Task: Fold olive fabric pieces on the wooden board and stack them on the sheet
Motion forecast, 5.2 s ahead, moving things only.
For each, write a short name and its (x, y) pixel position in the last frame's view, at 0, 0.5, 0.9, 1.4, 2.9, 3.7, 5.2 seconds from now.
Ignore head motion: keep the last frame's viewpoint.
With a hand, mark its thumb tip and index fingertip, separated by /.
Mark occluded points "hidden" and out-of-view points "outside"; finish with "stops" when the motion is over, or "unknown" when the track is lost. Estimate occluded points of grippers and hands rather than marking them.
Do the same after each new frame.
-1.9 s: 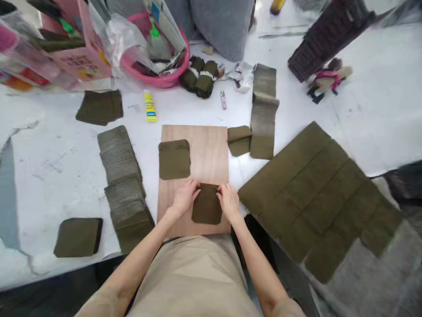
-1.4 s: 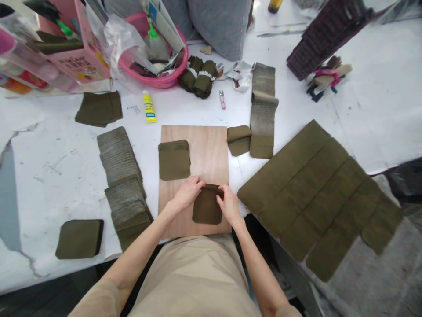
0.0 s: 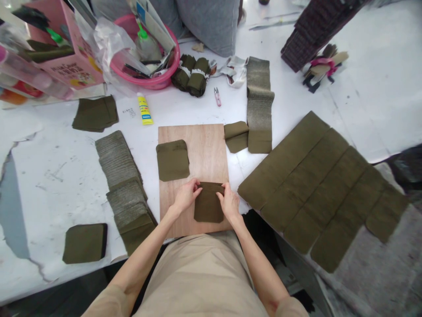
right hand: (220, 193)/(222, 187) (221, 192)/(223, 186) (221, 191)/(221, 188) (217, 196)/(218, 195) (220, 195)/(224, 186) (219, 195)/(223, 185) (221, 197)/(220, 195)

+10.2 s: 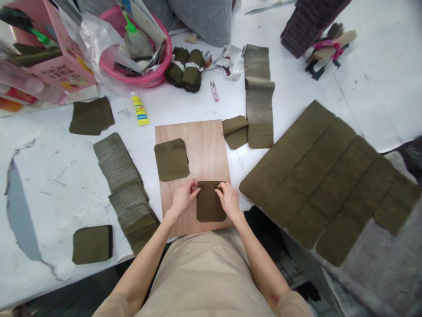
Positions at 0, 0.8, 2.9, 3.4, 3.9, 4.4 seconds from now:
olive fabric piece with folded edge: (211, 202) (210, 202) (246, 220) (361, 263) (403, 242) (389, 227)
right hand: (217, 190)/(218, 189) (222, 193)/(224, 185) (255, 223)/(253, 221) (379, 271)/(364, 266) outside/(408, 253) (410, 236)/(398, 236)

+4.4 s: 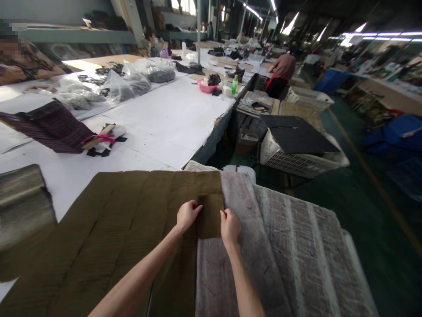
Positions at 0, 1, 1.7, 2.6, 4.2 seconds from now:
left hand: (200, 206)/(196, 210) (200, 203)/(196, 209) (200, 203)/(196, 208) (200, 203)/(196, 208) (210, 211)/(206, 194)
right hand: (223, 211)/(222, 216) (223, 210)/(223, 215) (223, 210)/(224, 215) (224, 210)/(224, 215) (213, 205)/(214, 191)

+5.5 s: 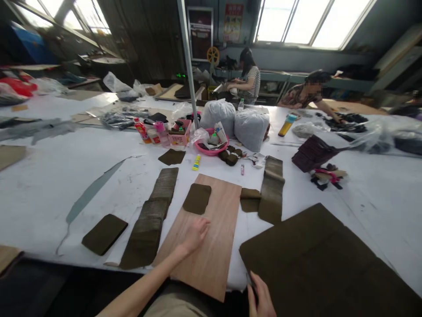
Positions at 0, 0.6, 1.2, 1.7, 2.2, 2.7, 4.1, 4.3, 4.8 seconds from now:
olive fabric piece with rounded corners: (197, 199) (196, 196) (195, 193) (197, 204) (203, 208) (200, 223) (197, 234) (194, 235) (195, 238)
left hand: (206, 227)/(211, 225) (193, 190)/(190, 186) (196, 189)/(193, 187) (199, 198)/(204, 200) (202, 211)/(206, 211) (203, 217)/(207, 214) (201, 228)/(203, 225) (201, 227)/(204, 227) (200, 232)/(203, 227)
right hand: (251, 289)/(250, 273) (204, 194)/(206, 185) (200, 191)/(203, 189) (206, 196)/(207, 194) unknown

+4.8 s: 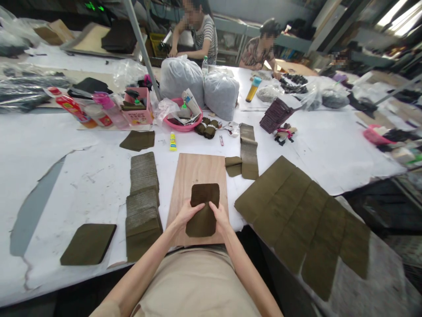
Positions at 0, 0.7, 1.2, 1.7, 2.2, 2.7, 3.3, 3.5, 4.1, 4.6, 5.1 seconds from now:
olive fabric piece with rounded corners: (203, 210) (203, 212) (202, 204) (205, 204) (210, 206) (208, 204) (207, 195) stops
left hand: (205, 204)/(204, 200) (207, 203)/(205, 197) (204, 193)/(205, 189) (210, 195)/(209, 192) (208, 197)/(208, 192) (207, 197)/(207, 194) (201, 185)/(201, 177) (198, 182)/(197, 174) (201, 181)/(198, 174) stops
right hand: (211, 202)/(209, 198) (210, 202)/(210, 198) (209, 202)/(212, 195) (210, 200)/(212, 194) (216, 198)/(215, 194) (214, 199)/(214, 194) (212, 190)/(218, 182) (210, 193)/(211, 185) (205, 208)/(200, 204) stops

